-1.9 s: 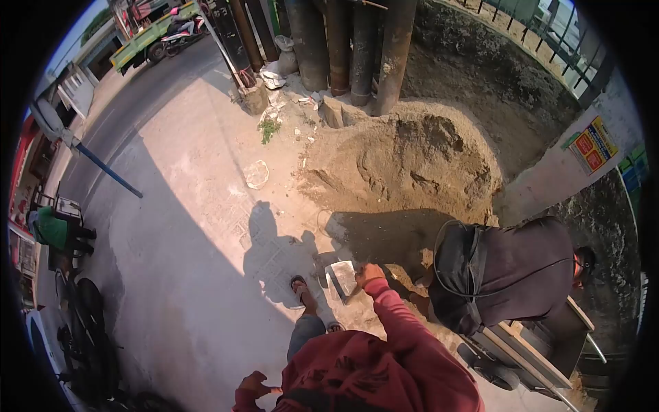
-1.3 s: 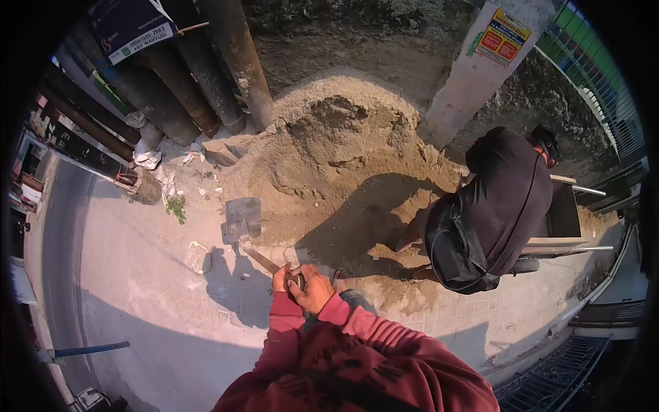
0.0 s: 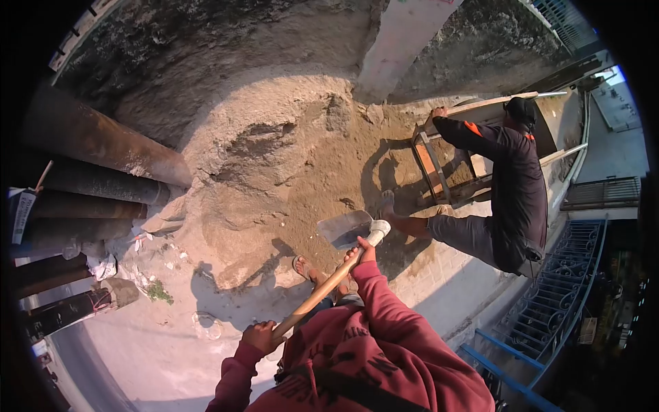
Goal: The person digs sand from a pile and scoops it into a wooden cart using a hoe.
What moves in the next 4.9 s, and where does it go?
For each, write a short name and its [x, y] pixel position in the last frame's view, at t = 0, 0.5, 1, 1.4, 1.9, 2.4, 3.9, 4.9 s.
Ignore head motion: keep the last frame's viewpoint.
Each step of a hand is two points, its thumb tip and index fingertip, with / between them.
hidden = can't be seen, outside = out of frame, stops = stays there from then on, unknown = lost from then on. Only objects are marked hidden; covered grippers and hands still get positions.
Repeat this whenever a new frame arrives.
hoe with wooden handle: [340, 274] [368, 279] [420, 262] [412, 289] [411, 283] stops
left hand: [286, 339]/[275, 322] outside/[529, 411] unknown
right hand: [359, 236]/[360, 244] [383, 252]/[382, 259] [417, 262]/[410, 268] [426, 278]/[419, 283] [426, 272]/[421, 277] [418, 269]/[412, 273] [424, 269]/[420, 272] [425, 269]/[420, 271]

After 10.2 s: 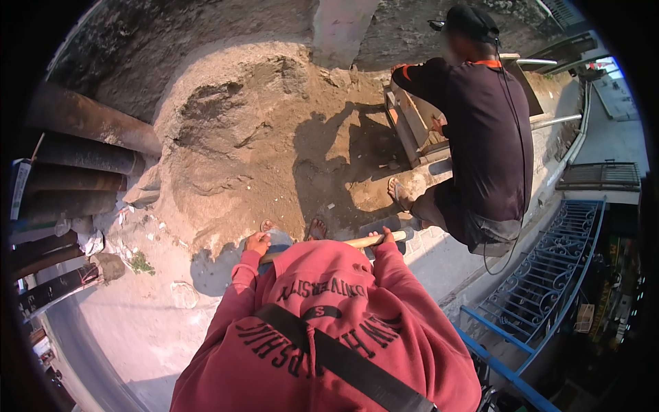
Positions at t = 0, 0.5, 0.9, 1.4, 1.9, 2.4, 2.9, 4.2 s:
hoe with wooden handle: [362, 242] [363, 242] [362, 243] [364, 241] [363, 241] [362, 241] [362, 242] [314, 185]
left hand: [269, 234]/[267, 235] [269, 235]/[267, 235] [270, 234]/[268, 236] [271, 233]/[269, 233] [269, 234]/[267, 234] [268, 234]/[267, 235] [269, 235]/[267, 236] [268, 246]/[259, 250]
right hand: [384, 226]/[381, 230] [384, 226]/[382, 230] [384, 226]/[382, 230] [386, 225]/[383, 229] [384, 225]/[382, 229] [384, 225]/[381, 229] [383, 225]/[381, 229] [338, 145]/[338, 149]

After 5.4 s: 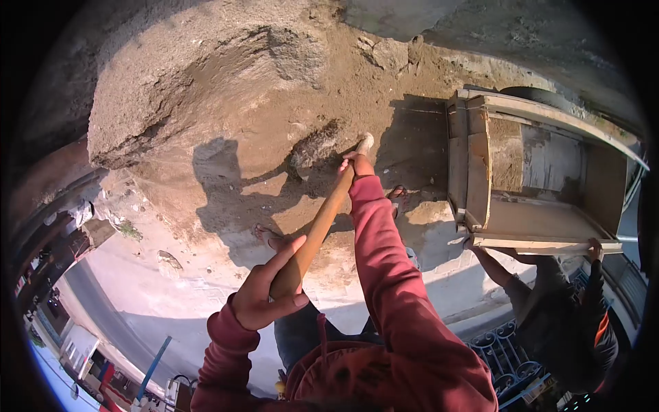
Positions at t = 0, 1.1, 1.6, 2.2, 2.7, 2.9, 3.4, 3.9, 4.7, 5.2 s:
hoe with wooden handle: [332, 204] [549, 276] [396, 136] [320, 210] [499, 328] [503, 319] [566, 294] [304, 185] [403, 249] [556, 263]
left hand: [306, 299]/[302, 243] [437, 291]/[442, 278] [345, 234]/[335, 227] [313, 255]/[306, 261] outside [387, 403]/[401, 370] [460, 291]/[459, 269] [288, 243]/[280, 245] [415, 394]/[397, 333] [415, 283]/[436, 249]
right hand: [346, 154]/[348, 156] [597, 248]/[590, 254] [374, 135]/[382, 139] [322, 170]/[327, 172] [503, 233]/[505, 238] [531, 257]/[531, 260] [622, 271]/[611, 279] [304, 177]/[311, 179] [399, 185]/[401, 188] [592, 237]/[587, 237]

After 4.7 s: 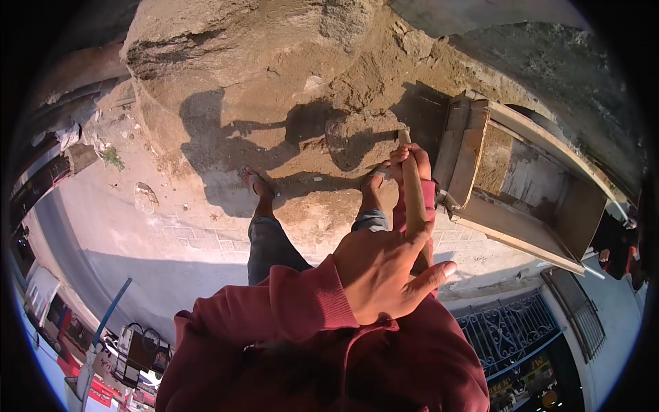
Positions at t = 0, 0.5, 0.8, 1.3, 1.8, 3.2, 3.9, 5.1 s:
hoe with wooden handle: [412, 183] [528, 226] [576, 241] [310, 122] [331, 144] outside [282, 122] [568, 274]
left hand: [440, 272]/[421, 224] [413, 218]/[436, 191] [480, 209]/[481, 192] [272, 165]/[265, 163] [324, 182]/[310, 178] [285, 148]/[282, 151] [289, 212]/[279, 209] [479, 203]/[470, 195]
right hand: [406, 144]/[407, 147] [558, 218]/[554, 218] [620, 243]/[614, 245] [307, 118]/[306, 123] [338, 127]/[338, 132] [222, 59]/[230, 67] [277, 121]/[280, 124] unknown

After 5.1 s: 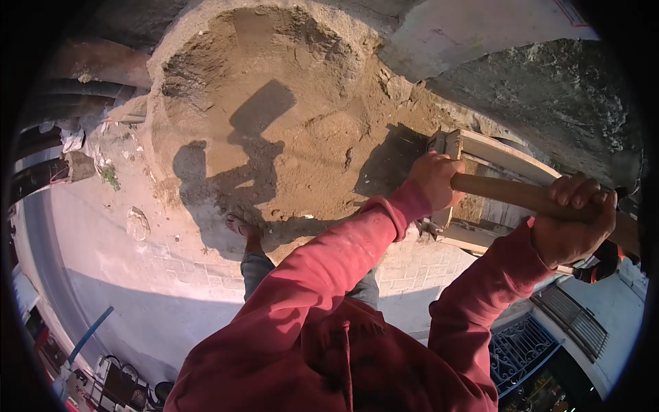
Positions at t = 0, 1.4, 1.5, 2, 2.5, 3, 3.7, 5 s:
hoe with wooden handle: [535, 199] [513, 237] [513, 234] [561, 369] [396, 380] [345, 396] [319, 406] [331, 383]
left hand: [456, 186]/[449, 180] [446, 330]/[449, 286] [415, 294]/[413, 267] [445, 315]/[449, 296] [319, 323]/[317, 306] [346, 362]/[353, 348] [347, 385]/[353, 376] [306, 381]/[315, 375]
right hand: [606, 197]/[585, 199] [497, 219]/[495, 221] [507, 226]/[503, 227] [559, 385]/[555, 381] [422, 390]/[416, 389] [348, 398]/[345, 395] [327, 398]/[325, 397] [348, 378]/[345, 376]

